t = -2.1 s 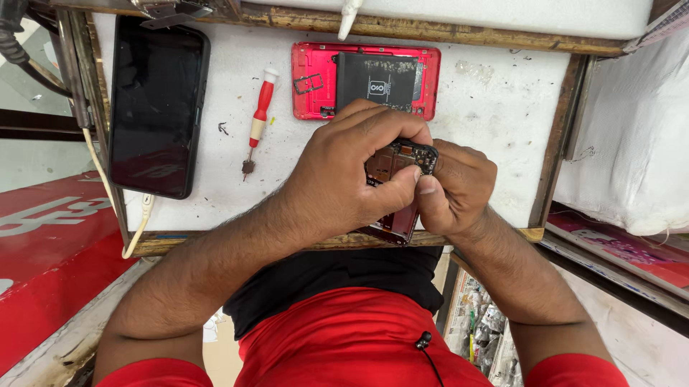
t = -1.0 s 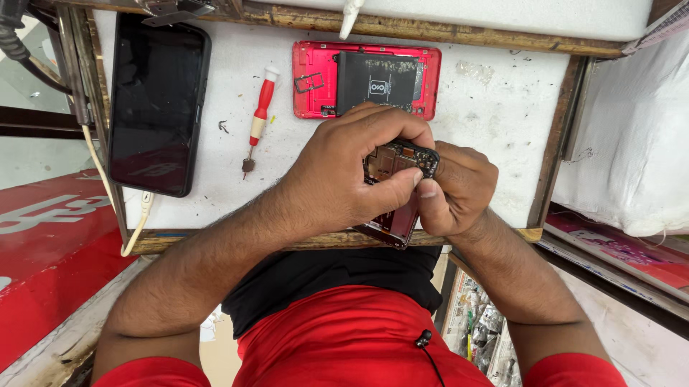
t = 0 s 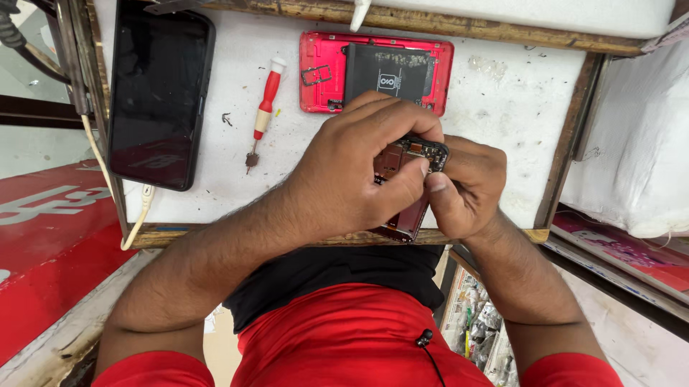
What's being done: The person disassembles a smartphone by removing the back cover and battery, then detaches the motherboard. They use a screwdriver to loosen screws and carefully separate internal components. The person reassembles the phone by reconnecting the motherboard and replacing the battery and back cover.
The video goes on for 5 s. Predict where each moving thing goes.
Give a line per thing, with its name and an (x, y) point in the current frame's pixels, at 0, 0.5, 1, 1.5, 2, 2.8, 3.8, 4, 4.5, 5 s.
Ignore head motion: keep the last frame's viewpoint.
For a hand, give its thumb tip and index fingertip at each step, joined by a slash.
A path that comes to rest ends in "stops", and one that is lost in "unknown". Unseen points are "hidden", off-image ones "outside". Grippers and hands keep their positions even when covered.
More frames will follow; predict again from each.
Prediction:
opened smartphone body with motherboard: (403, 188) (400, 192) (394, 202) (397, 200) (414, 164) (351, 214) (353, 220) (348, 222) (346, 215) (350, 223)
left hand: (419, 168)/(426, 140) (421, 175)/(426, 146) (417, 184)/(419, 150) (405, 181)/(416, 149) (398, 177)/(410, 133) (371, 189)/(362, 152) (373, 197)/(374, 169) (368, 195)/(368, 170) (364, 186)/(362, 161) (370, 187)/(365, 160)
right hand: (433, 174)/(420, 164) (430, 177)/(418, 168) (424, 183)/(410, 171) (424, 179)/(414, 178) (414, 171)/(406, 177) (393, 209)/(372, 190) (397, 194)/(373, 189) (391, 188)/(380, 166) (382, 181)/(371, 162) (387, 179)/(387, 173)

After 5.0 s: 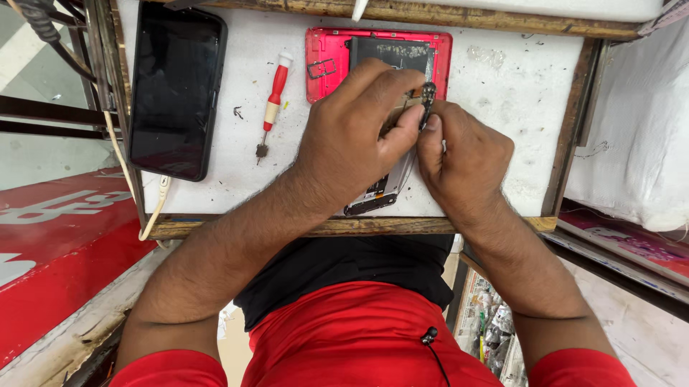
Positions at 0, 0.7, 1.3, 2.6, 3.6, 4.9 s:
opened smartphone body with motherboard: (392, 161) (393, 151) (388, 144) (370, 135) (379, 137) (378, 139)
red and white screwdriver: (273, 103) (276, 85) (341, 109) (366, 200) (342, 180) (335, 135)
left hand: (416, 114)/(414, 76) (313, 97)/(286, 87) (391, 143)/(375, 118) (412, 186)/(386, 184) (389, 182)/(367, 174) (371, 136)/(350, 125)
right hand: (431, 113)/(430, 109) (445, 112)/(428, 125) (431, 124)/(418, 123) (426, 121)/(419, 125) (429, 123)/(421, 127) (425, 129)/(412, 111)

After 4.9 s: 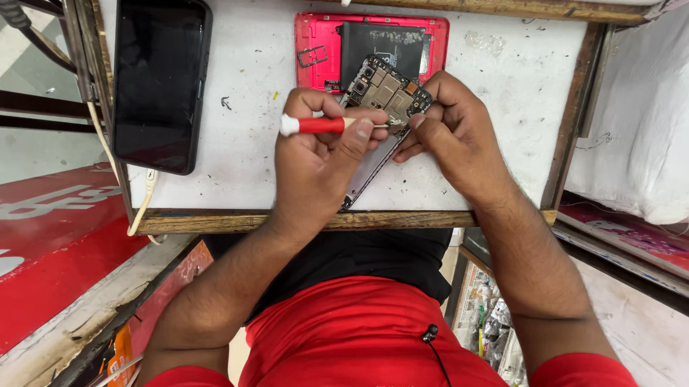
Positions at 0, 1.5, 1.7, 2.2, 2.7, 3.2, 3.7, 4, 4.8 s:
opened smartphone body with motherboard: (370, 127) (356, 146) (352, 147) (344, 128) (353, 149) (376, 151) (385, 172) (380, 174) (383, 160)
red and white screwdriver: (332, 126) (309, 98) (303, 99) (283, 77) (298, 98) (301, 107) (339, 91) (315, 61) outside
left hand: (361, 122)/(340, 112) (355, 106)/(353, 94) (355, 108)/(351, 95) (346, 88)/(340, 86) (355, 116)/(357, 104) (337, 126)/(348, 116) (361, 116)/(353, 83) outside (390, 115)/(381, 84)
right hand: (418, 116)/(406, 98) (396, 140)/(372, 125) (391, 150)/(369, 129) (384, 201)/(367, 117) (394, 156)/(375, 146) (423, 131)/(390, 131) (413, 138)/(388, 136) (405, 140)/(385, 143) (424, 133)/(396, 139)

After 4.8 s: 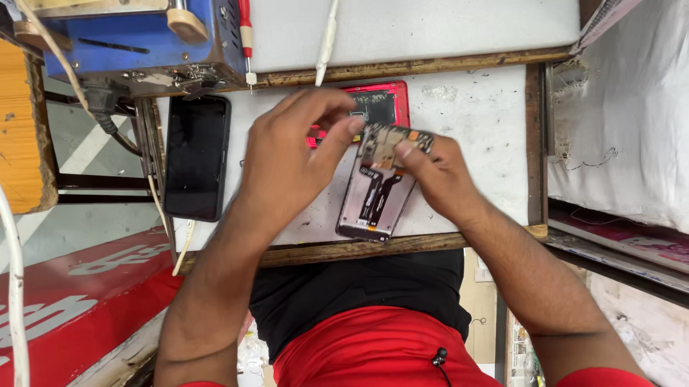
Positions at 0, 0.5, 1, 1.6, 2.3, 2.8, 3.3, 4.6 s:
opened smartphone body with motherboard: (381, 182) (377, 178) (359, 199) stops
black phone battery: (371, 110) (371, 110) (371, 110) (363, 139) (365, 119) (355, 152) (293, 179) (261, 210)
left hand: (359, 133)/(351, 112) (369, 205)/(390, 162) (349, 153)/(350, 103) (347, 145)/(350, 128) (335, 139)/(336, 112) (328, 132)/(326, 132) (269, 157)/(274, 143) (362, 195)/(371, 171)
right hand: (400, 148)/(381, 158) (456, 105)/(425, 101) (443, 118)/(438, 116) (411, 131)/(403, 115) (396, 137)/(392, 112) (375, 167)/(376, 162) (400, 145)/(391, 134) (408, 214)/(394, 187)

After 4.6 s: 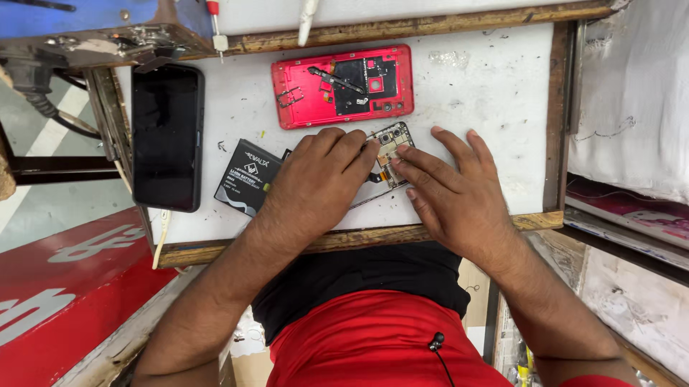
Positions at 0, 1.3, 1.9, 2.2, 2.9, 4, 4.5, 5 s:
left hand: (359, 172)/(370, 143) (348, 208)/(377, 190) (359, 204)/(380, 187) (361, 213)/(376, 197) (356, 211)/(367, 196) (353, 216)/(366, 198) (356, 229)/(363, 192) (335, 241)/(355, 214)
right hand: (413, 193)/(397, 162) (412, 207)/(390, 185) (413, 204)/(394, 184) (413, 215)/(394, 195) (398, 222)/(381, 203) (399, 221)/(378, 201) (402, 214)/(390, 199) (397, 233)/(379, 212)

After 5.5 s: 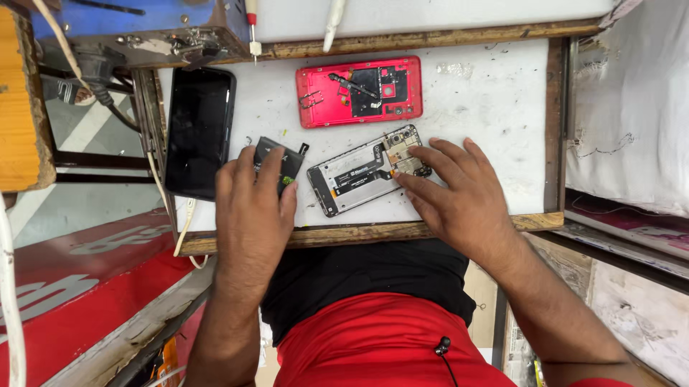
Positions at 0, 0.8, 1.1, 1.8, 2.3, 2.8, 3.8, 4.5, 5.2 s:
black phone battery: (276, 166) (359, 172) (364, 168) (362, 167) (362, 168) (337, 172) (337, 172) hidden hidden
narrow black plastic strip: (354, 86) (354, 86) (354, 86) (354, 86) (354, 86) (359, 97) (388, 194) (401, 163) (398, 160)
left hand: (295, 188)/(278, 147) (362, 191)/(380, 170) (370, 190)/(391, 175) (374, 194)/(393, 178) (352, 203)/(366, 163) (336, 101)/(352, 81) (374, 194)/(385, 182) (401, 150)/(397, 136) (384, 143)/(392, 130)
right hand: (415, 197)/(401, 177) (426, 182)/(415, 165) (424, 184)/(415, 166) (427, 180)/(417, 162) (429, 181)/(420, 161) (434, 189)/(422, 165) (404, 203)/(408, 184) (420, 180)/(420, 168) (411, 181)/(410, 166)

